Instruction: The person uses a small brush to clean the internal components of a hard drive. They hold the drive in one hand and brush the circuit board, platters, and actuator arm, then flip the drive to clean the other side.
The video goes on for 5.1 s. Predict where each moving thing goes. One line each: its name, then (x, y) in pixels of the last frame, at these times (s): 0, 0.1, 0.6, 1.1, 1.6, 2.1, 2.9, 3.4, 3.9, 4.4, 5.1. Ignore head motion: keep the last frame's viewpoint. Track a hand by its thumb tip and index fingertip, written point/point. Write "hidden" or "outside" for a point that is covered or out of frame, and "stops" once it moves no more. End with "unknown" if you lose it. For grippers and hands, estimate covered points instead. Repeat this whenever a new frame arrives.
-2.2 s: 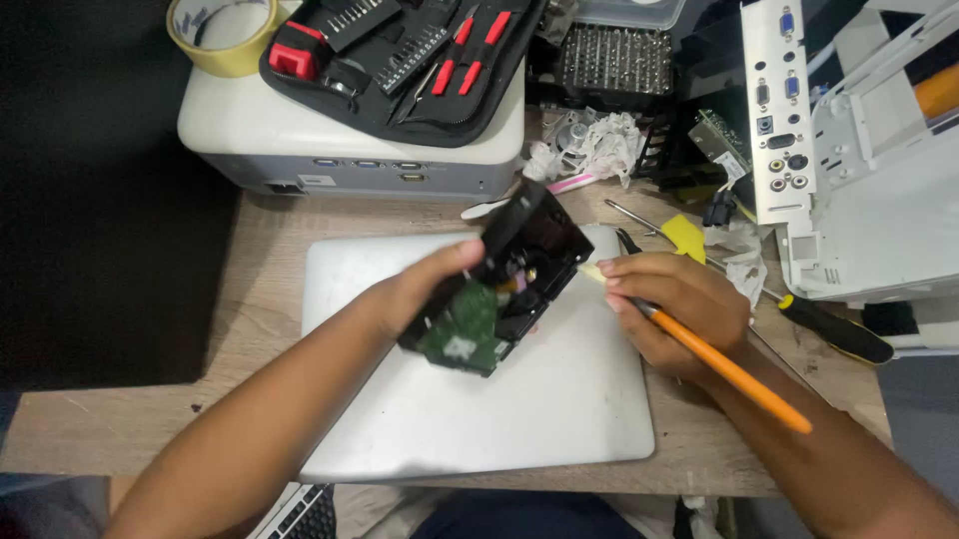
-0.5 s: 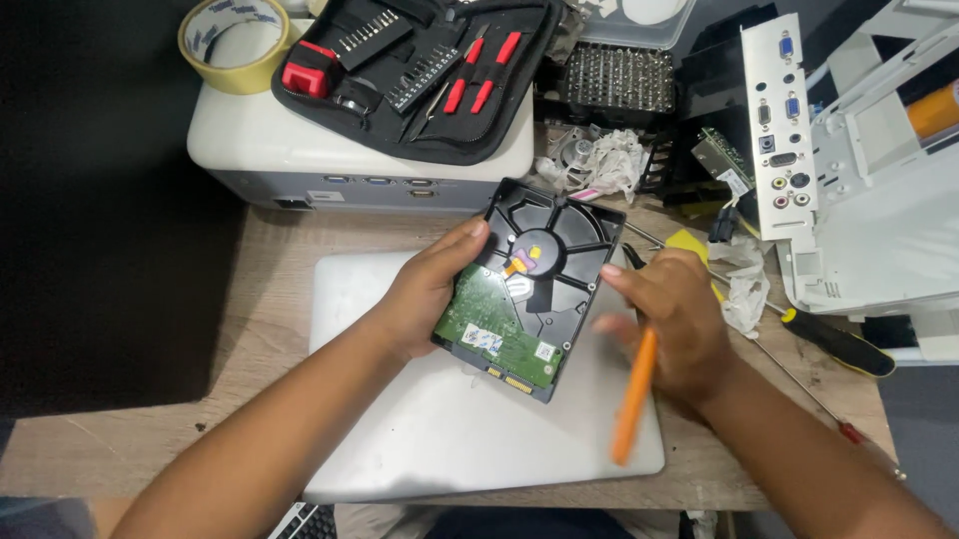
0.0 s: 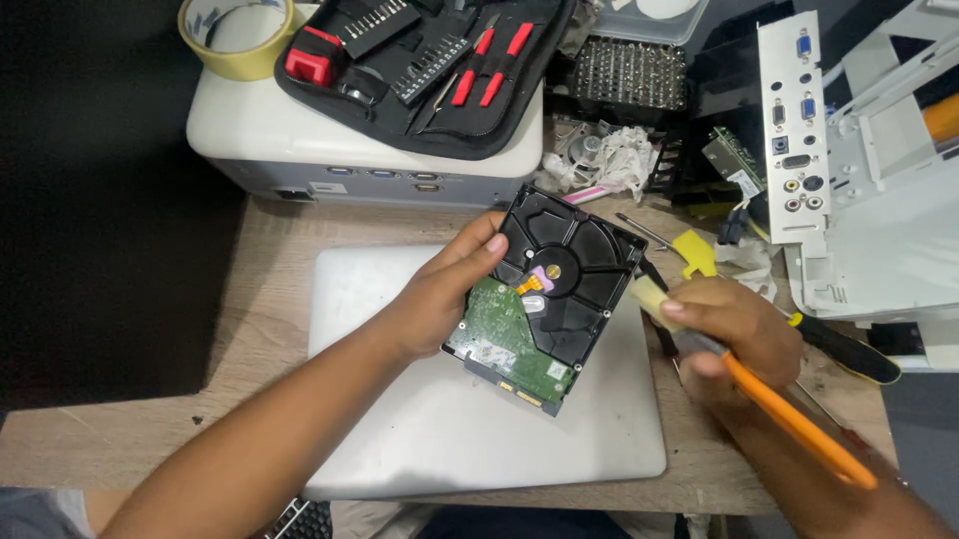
small brush with orange handle: (749, 382) (737, 361) (735, 339) (753, 347) (752, 345) (755, 350) (762, 359) (760, 362) (763, 358) (721, 409) (728, 403)
left hand: (500, 242)/(530, 233) (500, 244)/(525, 239) (497, 241)/(524, 234) (498, 240)/(526, 218) (497, 240)/(526, 216) (502, 248)/(531, 226) (504, 250)/(535, 231) (503, 248)/(532, 232) (503, 247)/(531, 230) (491, 234)/(520, 213) (490, 235)/(519, 211)
right hand: (698, 367)/(662, 309) (670, 305)/(670, 296) (647, 279)/(667, 263) (668, 283)/(681, 272) (662, 277)/(675, 268) (648, 274)/(655, 269) (643, 274)/(658, 274) (643, 270)/(654, 271) (648, 272)/(656, 271) (608, 339)/(611, 330) (612, 342)/(611, 328)

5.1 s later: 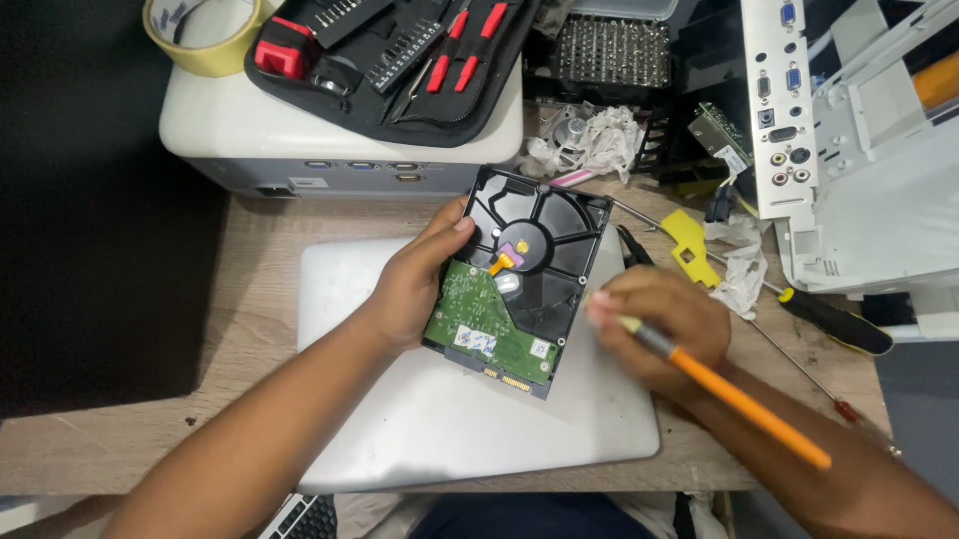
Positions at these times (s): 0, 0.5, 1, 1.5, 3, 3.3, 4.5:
small brush with orange handle: (713, 382) (696, 399) (697, 417) (708, 385) (685, 327) (697, 339) (709, 274)
left hand: (470, 224)/(499, 198) (463, 222)/(492, 192) (460, 220)/(490, 191) (490, 257)/(502, 207) (490, 270)/(511, 222) (494, 266)/(512, 219) (525, 290)/(530, 199)
right hand: (598, 326)/(595, 312) (585, 341)/(579, 328) (581, 357)/(574, 347) (596, 313)/(595, 303) (589, 293)/(593, 312) (599, 304)/(603, 314) (589, 276)/(606, 276)

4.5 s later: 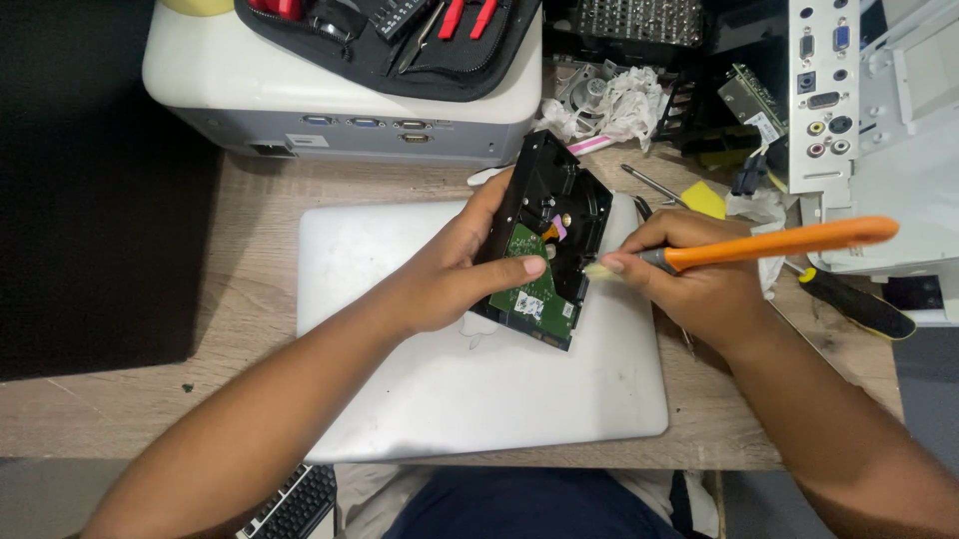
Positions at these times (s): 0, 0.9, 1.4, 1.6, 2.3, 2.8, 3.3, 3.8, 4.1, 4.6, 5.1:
small brush with orange handle: (734, 250) (682, 280) (690, 280) (734, 275) (714, 268) (731, 280) (727, 288) (705, 287) (671, 291) (672, 293) (679, 194)
left hand: (540, 262)/(547, 165) (546, 270)/(552, 163) (543, 269)/(547, 166) (543, 269)/(547, 167) (544, 273)/(550, 167) (540, 274)/(546, 166) (540, 278)/(547, 170) (548, 286)/(556, 164) (550, 292)/(553, 170) (546, 293)/(553, 177) (542, 294)/(551, 174)
right hand: (605, 249)/(622, 250) (581, 261)/(605, 254) (589, 253)/(612, 251) (599, 259)/(617, 252) (587, 260)/(602, 260) (634, 268)/(599, 254) (602, 279)/(595, 286) (621, 258)/(623, 224) (578, 267)/(579, 240) (596, 257)/(593, 233) (576, 246)/(562, 224)

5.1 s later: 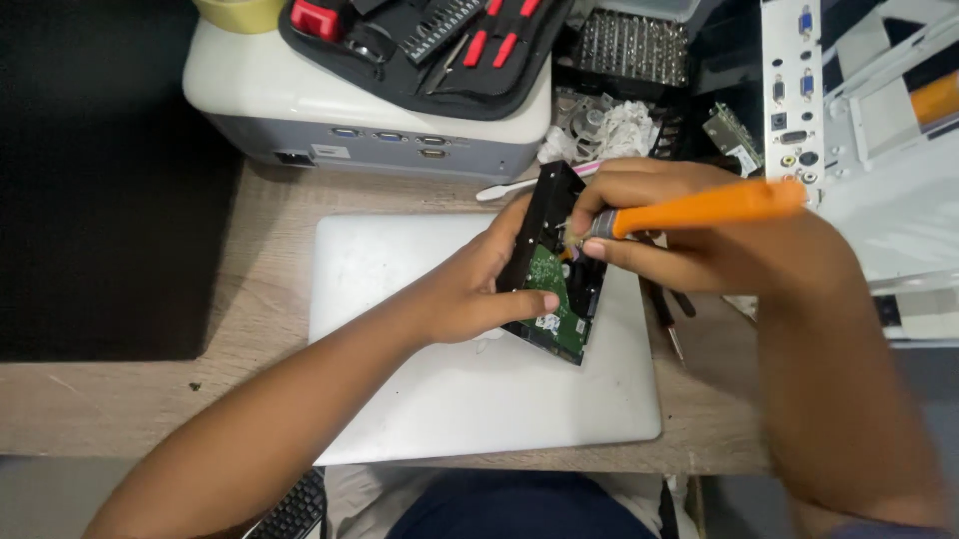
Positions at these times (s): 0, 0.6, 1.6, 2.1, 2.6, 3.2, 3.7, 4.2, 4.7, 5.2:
small brush with orange handle: (682, 211) (654, 224) (678, 211) (668, 200) (662, 205) (660, 209) (670, 217) (671, 235) (666, 219) (654, 198)
right hand: (589, 255)/(575, 235) (573, 259)/(571, 250) (609, 214)/(592, 175) (617, 204)/(600, 179) (625, 213)/(608, 199) (628, 209)/(622, 199) (621, 221)/(598, 197) (608, 250)/(585, 236) (605, 235)/(589, 216) (627, 210)/(623, 198)

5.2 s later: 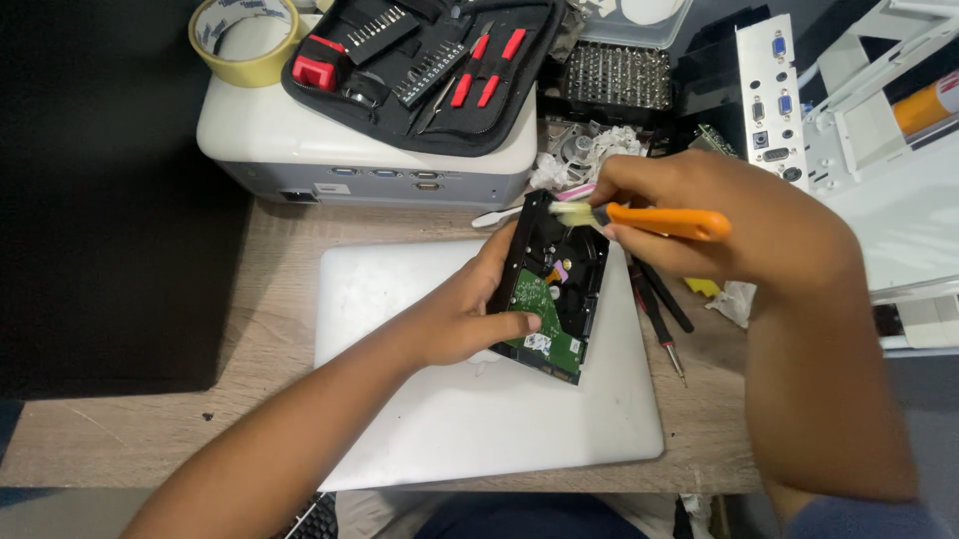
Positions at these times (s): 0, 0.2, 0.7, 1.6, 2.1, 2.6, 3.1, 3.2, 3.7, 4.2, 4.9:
small brush with orange handle: (638, 219) (651, 217) (654, 225) (653, 227) (649, 228) (642, 242) (626, 227) (634, 229) (640, 236) stops
right hand: (613, 232)/(609, 220) (611, 226)/(601, 213) (608, 232)/(591, 211) (605, 232)/(593, 214) (604, 236)/(588, 211) (591, 252)/(573, 234) (592, 229)/(575, 212) (612, 231)/(588, 217) (617, 242)/(588, 226) (607, 245)/(584, 234) (607, 238)/(580, 217)

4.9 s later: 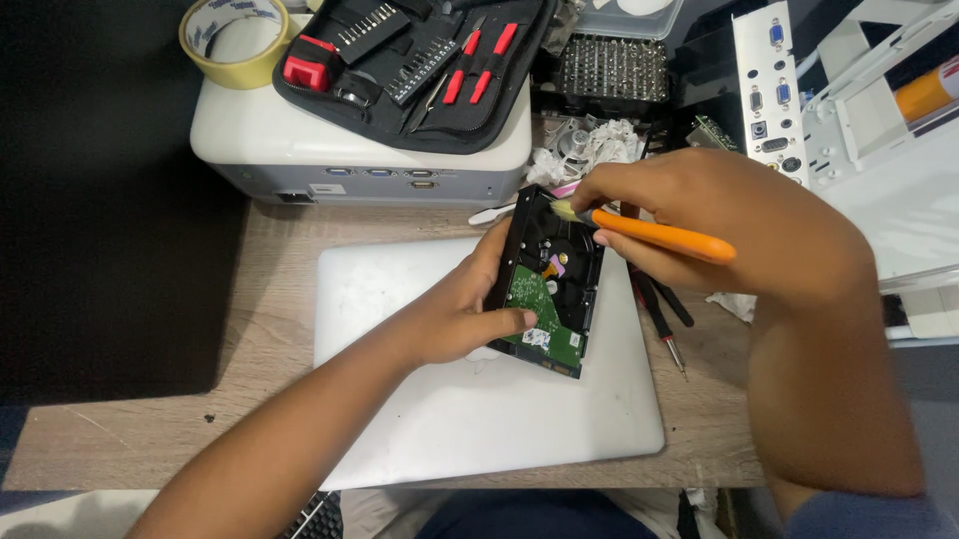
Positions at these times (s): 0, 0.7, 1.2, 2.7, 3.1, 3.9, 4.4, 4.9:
black hard drive with green circuit board: (545, 281) (546, 281) (546, 281) (546, 281) (547, 281) (547, 282) (548, 280) (544, 257)
small brush with orange handle: (641, 231) (633, 232) (627, 241) (628, 222) (620, 220) (631, 224) (626, 215) (708, 189)
left hand: (532, 313)/(536, 210) (534, 313)/(535, 208) (534, 314)/(538, 211) (535, 312)/(535, 213) (535, 313)/(537, 211) (534, 313)/(537, 211) (536, 315)/(536, 211) (528, 284)/(515, 214)
right hand: (602, 233)/(574, 212) (609, 238)/(578, 224) (605, 256)/(580, 241) (587, 227)/(569, 215) (599, 225)/(588, 213) (603, 226)/(580, 211) (605, 217)/(607, 207) (628, 188)/(618, 140)

